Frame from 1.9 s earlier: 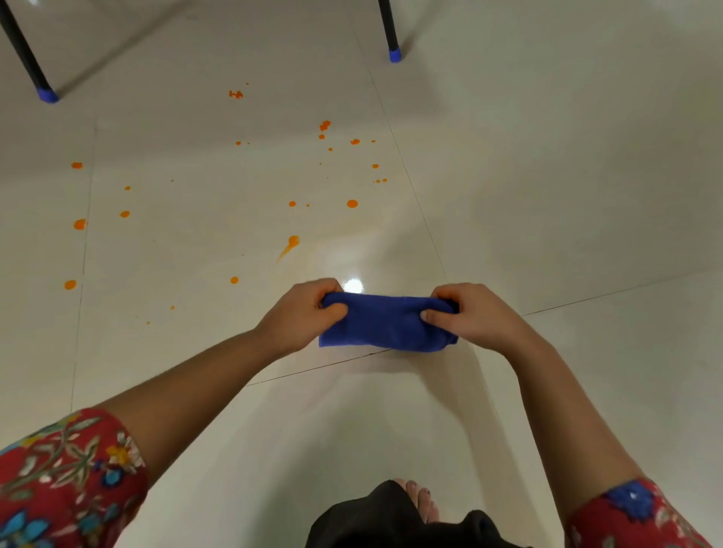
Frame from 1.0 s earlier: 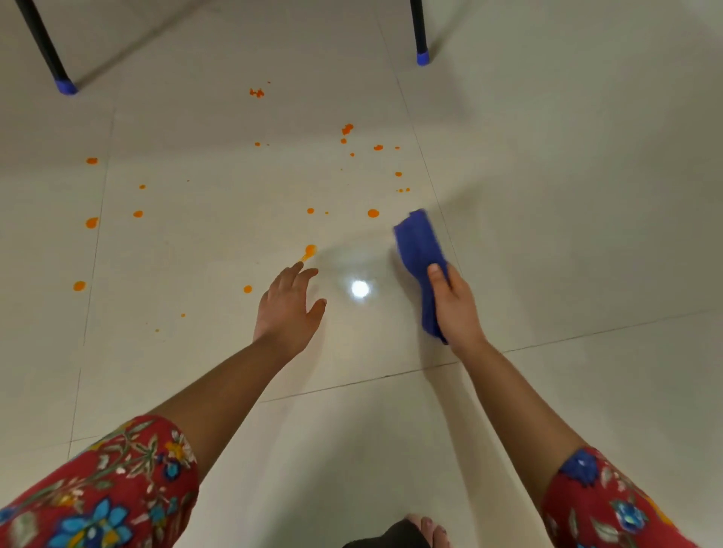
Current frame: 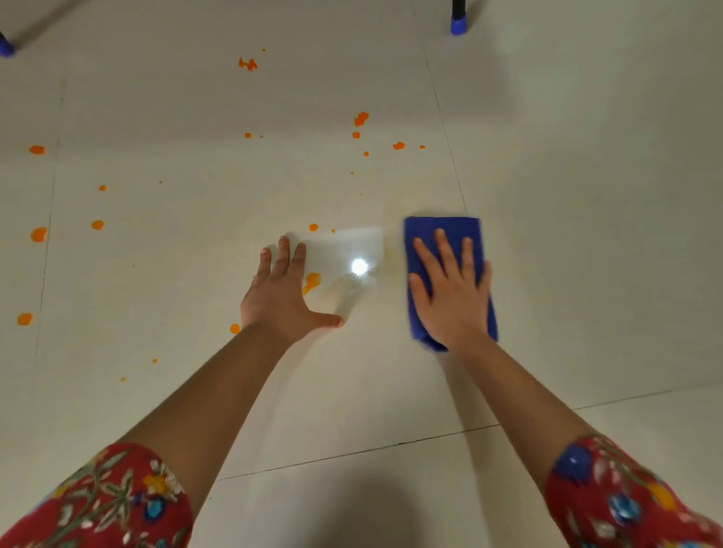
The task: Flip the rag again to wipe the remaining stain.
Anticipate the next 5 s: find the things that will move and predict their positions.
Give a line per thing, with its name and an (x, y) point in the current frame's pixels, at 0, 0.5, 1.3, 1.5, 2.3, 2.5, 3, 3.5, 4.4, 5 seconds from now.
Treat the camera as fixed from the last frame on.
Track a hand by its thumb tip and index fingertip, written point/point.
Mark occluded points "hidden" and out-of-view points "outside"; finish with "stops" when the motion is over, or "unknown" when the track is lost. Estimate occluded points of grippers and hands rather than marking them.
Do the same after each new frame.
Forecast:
blue cloth rag: (448, 281) (423, 295) (333, 301) (382, 310) (334, 362) (273, 342) (164, 395) (177, 409) (78, 373) outside
left hand: (343, 318)/(296, 237) (343, 318)/(297, 237) (238, 378)/(206, 283) (207, 423)/(175, 326) (125, 466)/(44, 388) (112, 471)/(24, 392) (97, 479)/(9, 397) (91, 477)/(13, 398) outside outside
right hand: (415, 276)/(421, 242) (395, 284)/(389, 248) (302, 298)/(289, 266) (350, 305)/(340, 272) (296, 352)/(295, 310) (232, 349)/(218, 312) (142, 427)/(106, 409) (161, 453)/(121, 442) (55, 406)/(25, 388) outside

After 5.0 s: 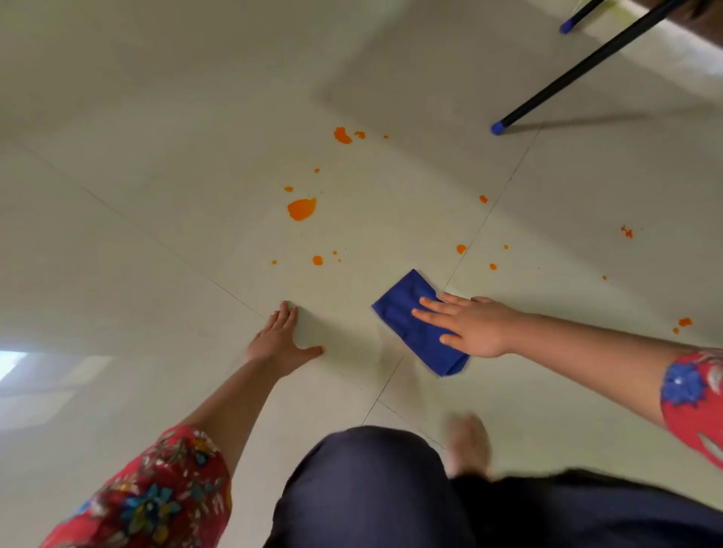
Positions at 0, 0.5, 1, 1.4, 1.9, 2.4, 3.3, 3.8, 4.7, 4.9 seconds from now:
blue cloth rag: (425, 323) (430, 303) (396, 272) (393, 309) (325, 297) (302, 248) (309, 181) (339, 187) (387, 195) (408, 158)
left hand: (325, 346)/(292, 302) (304, 314)/(278, 260) (309, 321)/(247, 263) (307, 321)/(247, 261) (306, 323)/(239, 262) (287, 283)/(239, 238) (318, 257)/(266, 200) (318, 257)/(280, 199) stops
right hand: (440, 335)/(415, 309) (399, 308)/(397, 278) (368, 269)/(366, 249) (368, 319)/(353, 293) (302, 308)/(286, 284) (278, 257)/(262, 240) (287, 187)/(274, 171) (314, 186)/(311, 169) (369, 191)/(364, 177) (392, 146)/(396, 136)

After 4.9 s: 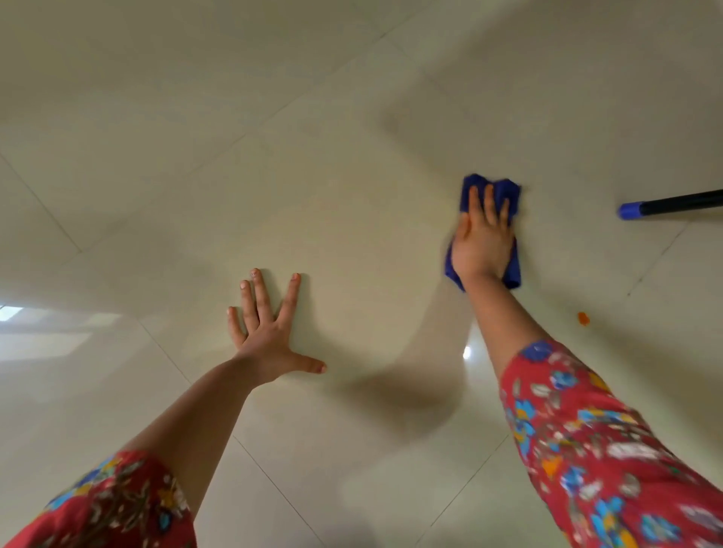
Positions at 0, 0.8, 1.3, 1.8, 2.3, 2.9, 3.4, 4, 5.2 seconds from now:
blue cloth rag: (487, 233) (466, 255) (356, 255) (408, 263) (442, 274) (478, 387) (545, 405) (553, 456) (641, 460)
left hand: (333, 372)/(296, 273) (332, 372)/(295, 272) (331, 371)/(273, 271) (330, 371)/(272, 270) (333, 372)/(282, 269) (404, 430)/(367, 320) (407, 435)/(370, 321) (477, 463)/(446, 343) (469, 499)/(456, 368)
right hand: (468, 213)/(476, 195) (438, 239)/(444, 214) (329, 257)/(315, 231) (381, 255)/(380, 225) (413, 265)/(418, 231) (447, 375)/(452, 338) (520, 383)/(534, 352) (522, 434)/(532, 392) (620, 434)/(629, 405)

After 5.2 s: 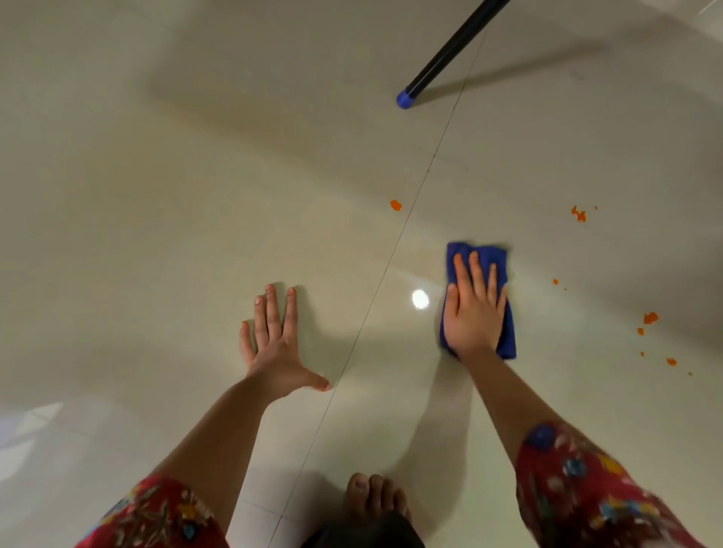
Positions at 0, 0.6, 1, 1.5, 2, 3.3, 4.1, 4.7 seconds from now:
blue cloth rag: (477, 301) (454, 243) (432, 303) (445, 354) (458, 396) outside (683, 389) (642, 342)
left hand: (336, 392)/(288, 289) (336, 388)/(288, 287) (334, 390)/(288, 288) (332, 391)/(286, 288) (328, 385)/(289, 294) (586, 388)/(579, 367) (561, 348)/(552, 306) (557, 343)/(534, 289)
right hand: (453, 288)/(459, 262) (428, 234)/(429, 208) (405, 306)/(397, 275) (415, 351)/(415, 315) (429, 386)/(427, 357) outside (675, 365)/(686, 345) (628, 321)/(639, 299)

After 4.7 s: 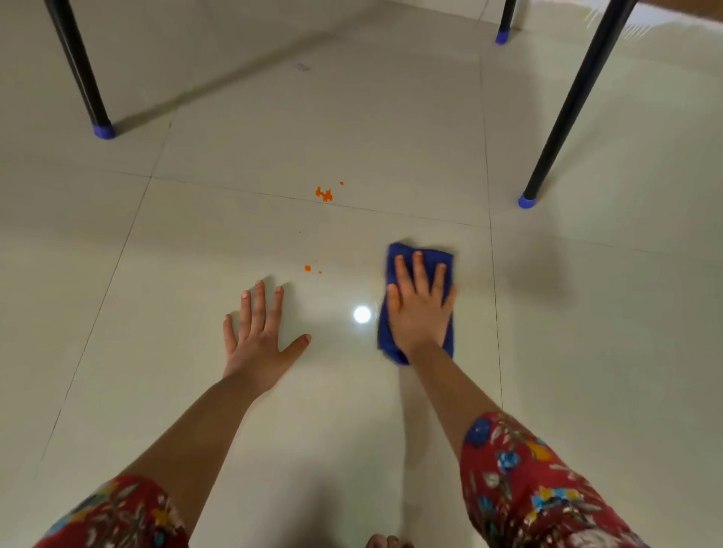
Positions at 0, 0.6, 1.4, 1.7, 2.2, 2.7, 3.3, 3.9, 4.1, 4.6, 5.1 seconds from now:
blue cloth rag: (417, 303) (385, 331) (386, 252) (398, 236) (333, 249) (342, 216) (281, 195) (267, 307) (372, 356) (439, 396) (479, 419)
left hand: (306, 334)/(274, 285) (306, 334)/(276, 287) (306, 334)/(274, 287) (305, 333)/(275, 287) (302, 332)/(274, 287) (262, 301)/(226, 261) (262, 300)/(225, 261) (257, 373)/(185, 325) (266, 397)/(203, 338) (289, 424)/(257, 353) (302, 467)/(273, 385)
right hand: (395, 287)/(405, 260) (359, 324)/(354, 294) (362, 242)/(368, 217) (383, 224)/(384, 207) (311, 253)/(295, 236) (322, 202)/(322, 184) (260, 194)/(250, 180) (237, 312)/(221, 288) (345, 352)/(337, 322) (413, 385)/(424, 347) (453, 404)/(470, 371)

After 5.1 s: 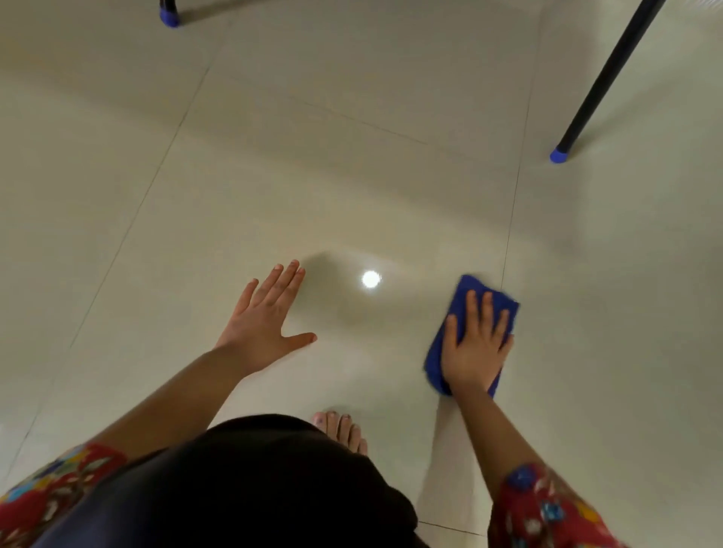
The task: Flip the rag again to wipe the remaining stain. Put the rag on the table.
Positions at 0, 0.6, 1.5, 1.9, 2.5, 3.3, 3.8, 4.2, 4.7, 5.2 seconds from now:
blue cloth rag: (472, 337) (435, 253) (205, 308) (252, 359) (354, 352) (214, 301) outside hidden hidden hidden
left hand: (315, 331)/(298, 265) (283, 294)/(247, 248) (147, 327)/(108, 248) (202, 359)/(190, 273) (216, 342)/(220, 273) (124, 242)/(162, 264) outside unknown
right hand: (452, 320)/(472, 297) (419, 237)/(435, 222) (177, 317)/(161, 283) (230, 372)/(233, 323) (332, 342)/(343, 310) (238, 280)/(211, 279) outside/(54, 143) unknown

